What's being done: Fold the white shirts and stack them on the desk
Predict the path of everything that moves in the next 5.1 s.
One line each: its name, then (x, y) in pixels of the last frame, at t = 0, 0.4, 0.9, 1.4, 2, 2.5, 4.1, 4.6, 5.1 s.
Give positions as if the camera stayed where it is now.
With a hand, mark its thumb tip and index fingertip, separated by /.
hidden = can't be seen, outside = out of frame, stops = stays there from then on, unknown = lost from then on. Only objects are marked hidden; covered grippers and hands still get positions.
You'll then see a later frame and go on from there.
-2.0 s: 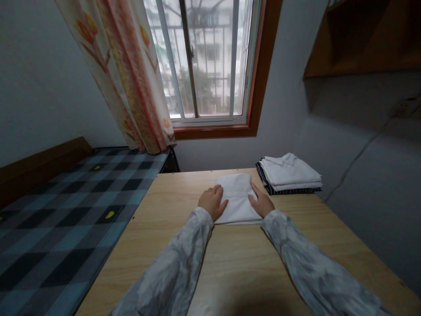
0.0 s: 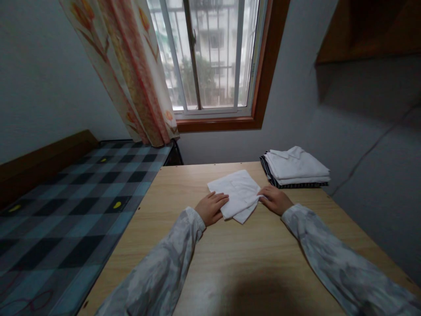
white collared shirt: (237, 194) (239, 182) (234, 196) (235, 196) (232, 198) (233, 198) (238, 200) stops
left hand: (224, 214)/(230, 200) (218, 179)/(218, 175) (208, 182)/(207, 185) (216, 184)/(210, 185) (210, 182)/(207, 185) (212, 180)/(211, 176) (242, 177)/(240, 180) stops
right hand: (258, 198)/(256, 197) (259, 165)/(259, 173) (251, 175)/(251, 175) (250, 186)/(254, 190) (250, 182)/(253, 188) (254, 179)/(257, 189) (249, 179)/(250, 180) (251, 178)/(251, 178) (249, 173)/(251, 178)

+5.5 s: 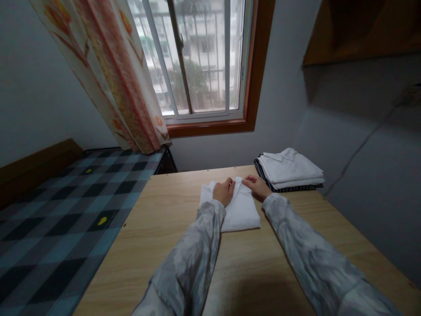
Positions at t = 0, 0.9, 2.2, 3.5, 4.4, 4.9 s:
white collared shirt: (235, 207) (233, 206) (227, 205) (225, 205) (228, 207) (228, 214)
left hand: (235, 182)/(234, 185) (230, 181)/(229, 184) (223, 209)/(223, 191) (218, 201)/(217, 188) (202, 212)/(200, 201) (199, 217)/(195, 216)

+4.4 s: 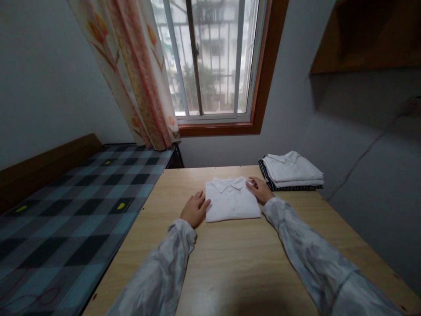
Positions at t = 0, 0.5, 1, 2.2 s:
white collared shirt: (232, 199) (233, 205) (233, 207) (239, 211)
left hand: (209, 201)/(208, 192) (207, 205)/(204, 204) (204, 213)/(202, 211) (221, 194)/(215, 192)
right hand: (247, 184)/(247, 178) (248, 197)/(251, 193) (241, 191)/(247, 190) (243, 195)/(239, 191)

